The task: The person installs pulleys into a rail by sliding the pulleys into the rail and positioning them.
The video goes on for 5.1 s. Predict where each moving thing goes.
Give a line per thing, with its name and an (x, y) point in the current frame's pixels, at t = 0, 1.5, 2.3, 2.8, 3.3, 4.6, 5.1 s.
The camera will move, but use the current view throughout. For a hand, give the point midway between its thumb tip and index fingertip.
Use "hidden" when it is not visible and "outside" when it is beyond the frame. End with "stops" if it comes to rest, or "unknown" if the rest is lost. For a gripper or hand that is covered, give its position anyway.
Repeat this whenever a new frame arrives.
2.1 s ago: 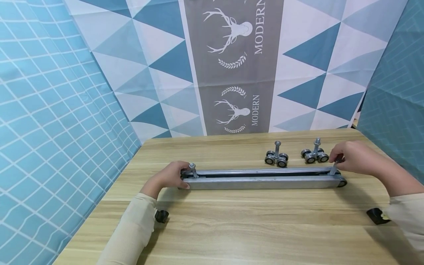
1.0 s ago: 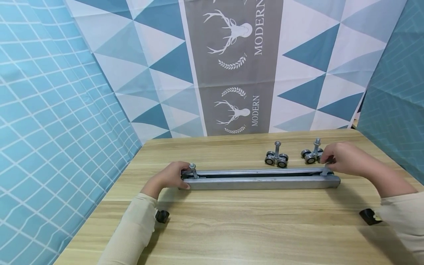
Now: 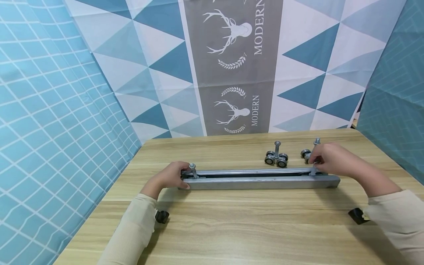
four-wheel metal pulley with bolt: (313, 172) (292, 173) (285, 174) (279, 175) (273, 175) (259, 174) (255, 174)
right hand: (311, 167) (288, 167) (281, 168) (274, 169) (267, 169) (253, 169) (248, 170)

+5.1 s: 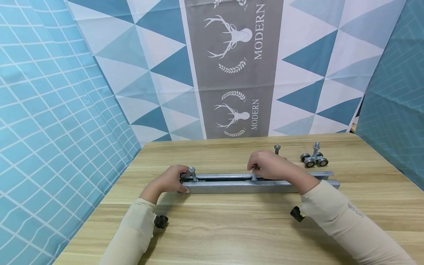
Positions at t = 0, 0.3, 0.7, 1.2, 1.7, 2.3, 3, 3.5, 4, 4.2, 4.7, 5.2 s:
four-wheel metal pulley with bolt: (254, 177) (251, 178) (247, 178) (240, 178) (234, 178) (230, 178) stops
four-wheel metal pulley with bolt: (277, 151) (277, 151) (277, 151) (277, 151) (277, 151) (277, 151) (277, 151) (277, 151) (277, 151) (277, 151) (277, 151) (276, 160)
right hand: (248, 172) (245, 172) (239, 172) (233, 173) (225, 172) (221, 173) (222, 175) (225, 173) (243, 162) (254, 157) (268, 149) (272, 150)

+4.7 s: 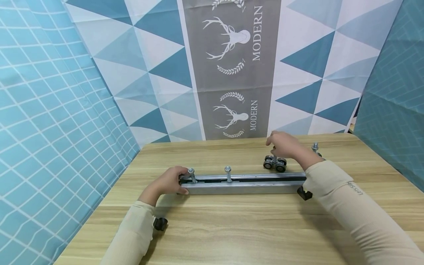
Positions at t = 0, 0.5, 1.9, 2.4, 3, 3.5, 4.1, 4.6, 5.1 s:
four-wheel metal pulley with bolt: (275, 161) (275, 161) (288, 150) (325, 156) (354, 167) (361, 175) (357, 179) (352, 179) (347, 178)
right hand: (267, 150) (271, 151) (286, 143) (320, 145) (352, 156) (361, 166) (356, 170) (350, 170) (344, 169)

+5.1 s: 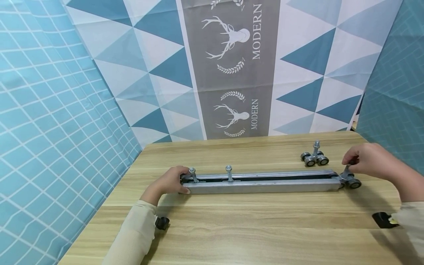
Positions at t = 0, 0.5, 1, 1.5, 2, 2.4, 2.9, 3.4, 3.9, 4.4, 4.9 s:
four-wheel metal pulley with bolt: (346, 177) (339, 177) (332, 175) (326, 175) (320, 176) (315, 175) (311, 176) (306, 176) (301, 176) (295, 177) (288, 177)
right hand: (345, 167) (338, 168) (332, 169) (324, 169) (319, 170) (314, 170) (309, 170) (304, 170) (298, 170) (293, 170) (286, 172)

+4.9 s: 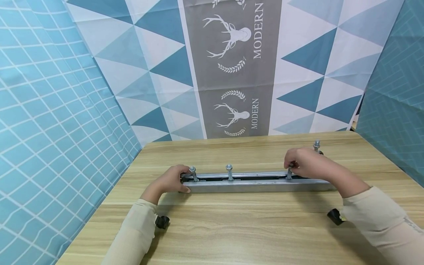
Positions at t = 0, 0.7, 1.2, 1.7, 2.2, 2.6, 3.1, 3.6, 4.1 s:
four-wheel metal pulley with bolt: (289, 176) (279, 176) (276, 176) (274, 176) stops
right hand: (286, 171) (275, 171) (272, 171) (270, 171) (268, 171) (267, 171) (266, 172) (272, 169) (285, 156)

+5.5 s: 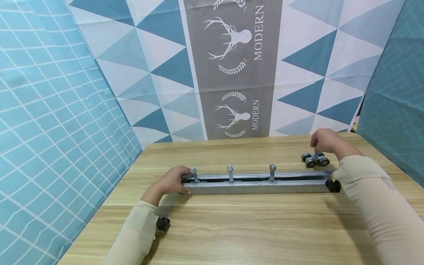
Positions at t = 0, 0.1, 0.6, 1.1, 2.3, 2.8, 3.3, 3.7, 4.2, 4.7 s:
four-wheel metal pulley with bolt: (315, 158) (315, 158) (315, 159) (321, 160) (344, 168) (348, 174) (352, 179) (350, 180) (343, 180) (334, 179)
right hand: (313, 149) (314, 150) (315, 150) (321, 152) (344, 161) (346, 166) (348, 171) (346, 172) (339, 173) (332, 173)

